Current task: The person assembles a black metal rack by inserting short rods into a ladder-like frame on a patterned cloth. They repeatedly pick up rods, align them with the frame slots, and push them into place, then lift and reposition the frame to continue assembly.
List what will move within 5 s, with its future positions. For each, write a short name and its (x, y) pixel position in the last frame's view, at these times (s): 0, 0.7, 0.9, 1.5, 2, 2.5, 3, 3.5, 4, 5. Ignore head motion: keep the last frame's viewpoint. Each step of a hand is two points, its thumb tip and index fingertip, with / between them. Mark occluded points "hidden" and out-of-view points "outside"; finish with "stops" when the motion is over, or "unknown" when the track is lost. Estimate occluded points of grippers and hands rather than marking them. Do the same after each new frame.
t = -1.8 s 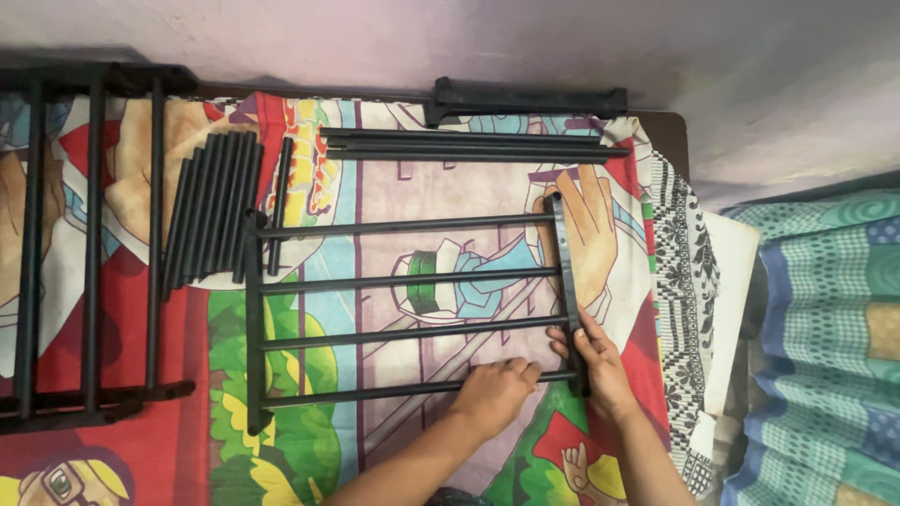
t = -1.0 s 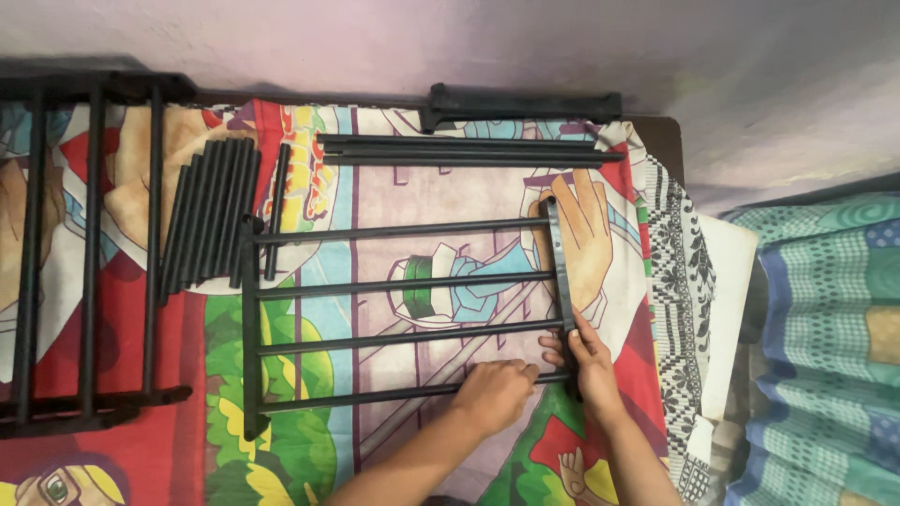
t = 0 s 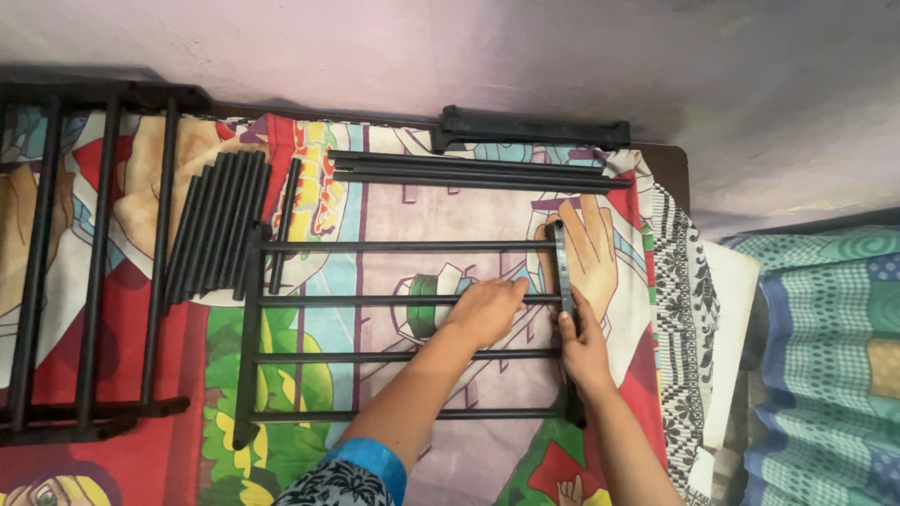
left hand: (516, 304)/(516, 294) (525, 306)/(527, 290) (527, 307)/(527, 294) (529, 307)/(530, 295) (505, 365)/(520, 355) (526, 358)/(524, 351) (524, 357)/(524, 354) (525, 359)/(529, 345) (521, 418)/(537, 407) (527, 415)/(546, 400)
right hand: (562, 315)/(570, 288) (565, 317)/(569, 290) (564, 318)/(569, 290) (568, 319)/(566, 292) (571, 324)/(566, 300) (576, 321)/(569, 300) (574, 318)/(568, 294) (573, 320)/(566, 298) (575, 361)/(572, 339) (587, 386)/(582, 368)

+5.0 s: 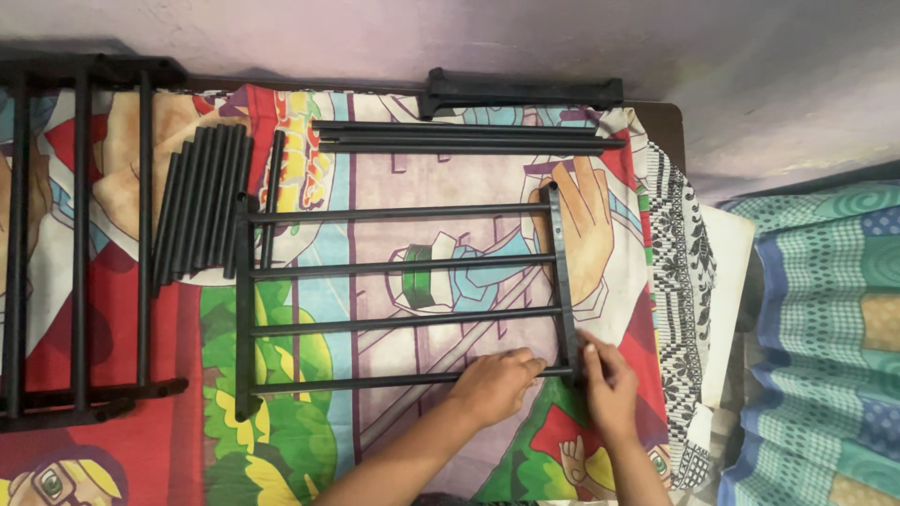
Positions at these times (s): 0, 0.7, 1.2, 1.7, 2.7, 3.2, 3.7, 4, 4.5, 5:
black four-bar rack shelf: (405, 294) (403, 293) (405, 294) (402, 293) (402, 296) (401, 299) (406, 301) (405, 301) (404, 297) (404, 275)
left hand: (524, 381)/(543, 366) (526, 375)/(541, 358) (533, 373)/(540, 362) (543, 370)/(537, 365) (541, 374)/(534, 368) (548, 375)/(533, 369) (458, 318)/(456, 299) (251, 297)/(232, 281) (254, 295)/(231, 271) (387, 296)/(341, 250)
right hand: (583, 350)/(578, 333) (581, 382)/(577, 349) (580, 381)/(577, 348) (578, 381)/(574, 347) (565, 377)/(577, 350) (573, 364)/(571, 353) (576, 299)/(570, 283) (576, 296)/(568, 272) (566, 290)/(563, 259) (579, 275)/(564, 264)

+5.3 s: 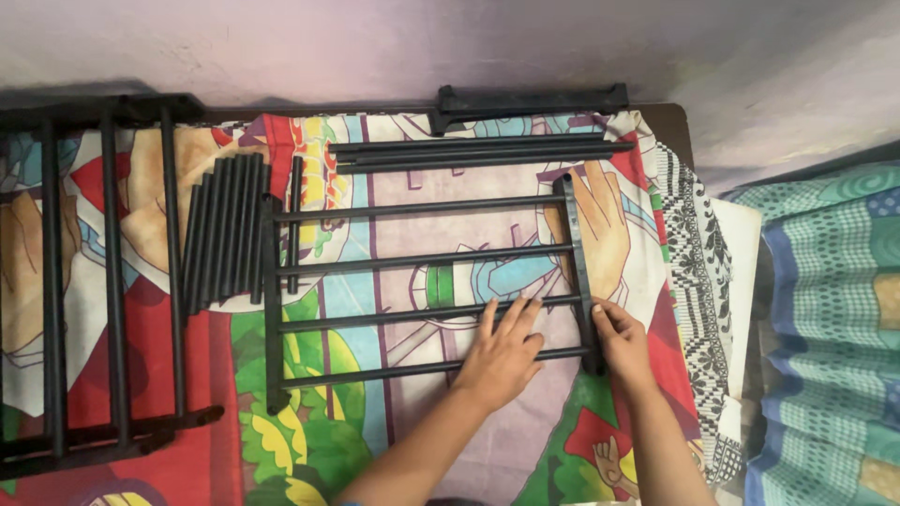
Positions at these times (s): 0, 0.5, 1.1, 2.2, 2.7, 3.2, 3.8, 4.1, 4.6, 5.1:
black four-bar rack shelf: (429, 288) (439, 282) (440, 275) (429, 276) (431, 284) (462, 284) (501, 291) (496, 287) (498, 285) (499, 281)
left hand: (542, 368)/(539, 342) (563, 348)/(554, 342) (570, 341)/(568, 337) (567, 343)/(569, 336) (328, 300)/(296, 276) (296, 311)/(286, 299) (330, 277)/(322, 242) (325, 276)/(325, 243) (327, 238)/(321, 205) (326, 236)/(325, 203)
right hand: (597, 309)/(587, 302) (599, 302)/(585, 282) (600, 299)/(584, 279) (601, 298)/(586, 279) (592, 278)/(583, 263) (609, 277)/(612, 255) (652, 261)/(647, 231) (644, 262)/(641, 233) (653, 215)/(642, 193) (645, 219)/(639, 192)

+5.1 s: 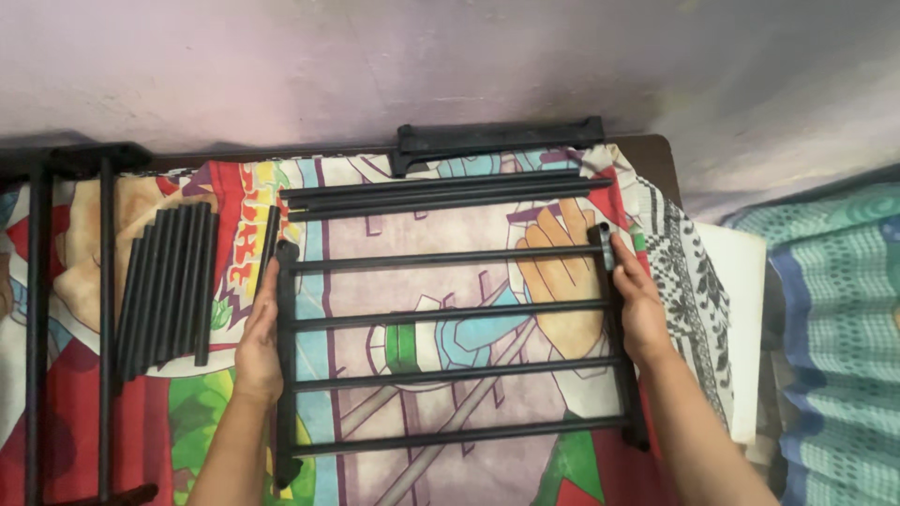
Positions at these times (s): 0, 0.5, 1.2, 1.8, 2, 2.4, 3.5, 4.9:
black four-bar rack shelf: (453, 344) (458, 354) (444, 351) (43, 411) outside outside outside outside
black plastic side bracket: (498, 143) (498, 143) (498, 143) (498, 143) (498, 143) (498, 143) (498, 143) (299, 275)
long black rod: (439, 205) (439, 205) (439, 205) (439, 205) (439, 205) (439, 205) (439, 205) (418, 229)
left hand: (270, 301)/(273, 263) (269, 358)/(273, 315) (272, 335)/(267, 335) outside outside outside (223, 377)/(139, 345) (270, 320)/(274, 312)
right hand: (617, 268)/(611, 238) (636, 311)/(621, 279) (603, 301)/(612, 272) (294, 250)/(295, 188) (161, 282)/(163, 228) (69, 330)/(94, 275) (421, 227)/(430, 183) (364, 241)/(365, 222)

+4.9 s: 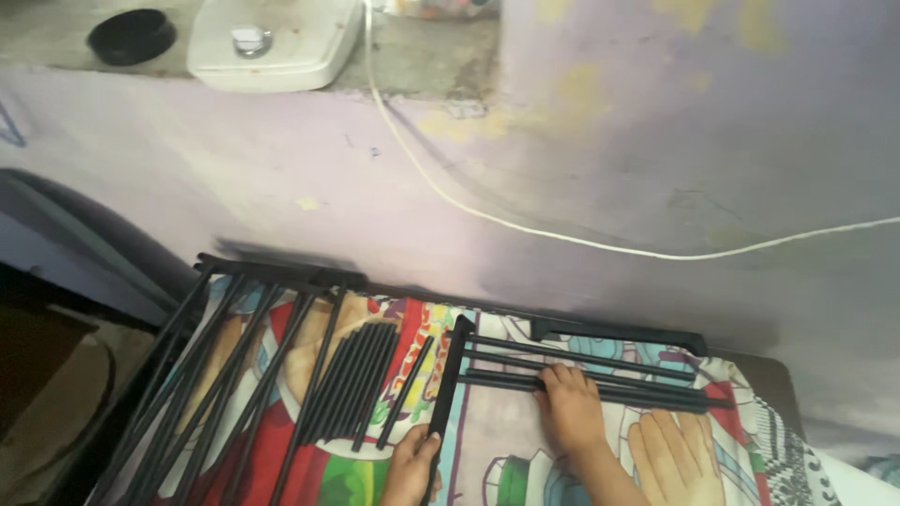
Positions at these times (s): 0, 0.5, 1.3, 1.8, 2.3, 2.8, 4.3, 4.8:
black plastic side bracket: (444, 398) (433, 395) (434, 377) (433, 368) (435, 374) (429, 383) (431, 400) (442, 404)
long black rod: (582, 395) (567, 435) outside outside outside outside outside outside
long black rod: (598, 388) (598, 388) (598, 388) (598, 388) (598, 388) (587, 397) (602, 475) outside
left hand: (438, 436)/(438, 429) (417, 411)/(422, 416) (411, 405)/(420, 401) (414, 405)/(420, 393) (415, 405)/(423, 394) (411, 419)/(417, 408) (415, 440)/(422, 425) (426, 453)/(429, 435)
right hand: (537, 393)/(541, 377) (541, 434)/(542, 417) outside/(517, 483) outside/(519, 487) outside/(516, 500) (527, 403)/(523, 374) (518, 475)/(489, 445) (502, 482)/(494, 476)

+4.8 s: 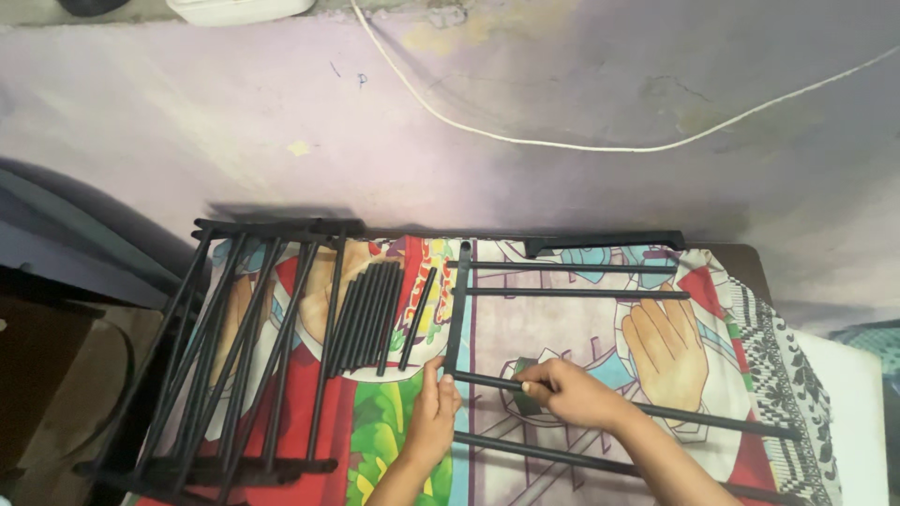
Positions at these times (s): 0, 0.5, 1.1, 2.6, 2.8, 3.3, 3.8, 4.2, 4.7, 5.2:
black plastic side bracket: (454, 337) (437, 353) (434, 356) (438, 377) (435, 372) (435, 369) (434, 374) (441, 377) (441, 389) (443, 391)
long black rod: (630, 469) (578, 461) hidden hidden hidden hidden hidden hidden hidden hidden
long black rod: (622, 405) (602, 403) (574, 399) (571, 453) (543, 440) (462, 413) (478, 423) (479, 435) (478, 456) (479, 464)
long black rod: (574, 292) (574, 292) (580, 326) (600, 401) (592, 394) (563, 376) (573, 379) (589, 395) (591, 417) (591, 430)
long black rod: (562, 267) (562, 267) (562, 267) (562, 267) (562, 267) (565, 260) (580, 312) (597, 329) (624, 339) (634, 322)
left hand: (449, 377)/(448, 362) (437, 351)/(442, 370) (429, 358)/(431, 354) (436, 352)/(437, 359) (435, 349)/(436, 354) (435, 351)/(435, 352) (437, 344)/(442, 356) (441, 343)/(450, 367) (443, 349)/(451, 378) (449, 349)/(455, 376)
right hand: (524, 390)/(515, 387) (507, 388)/(505, 386) (519, 333)/(514, 319) (510, 385)/(498, 377) (504, 379)/(493, 368) (517, 289)/(508, 254) (527, 334)/(497, 307) (535, 337)/(506, 314) (543, 346)/(514, 324) (553, 338)/(520, 316)

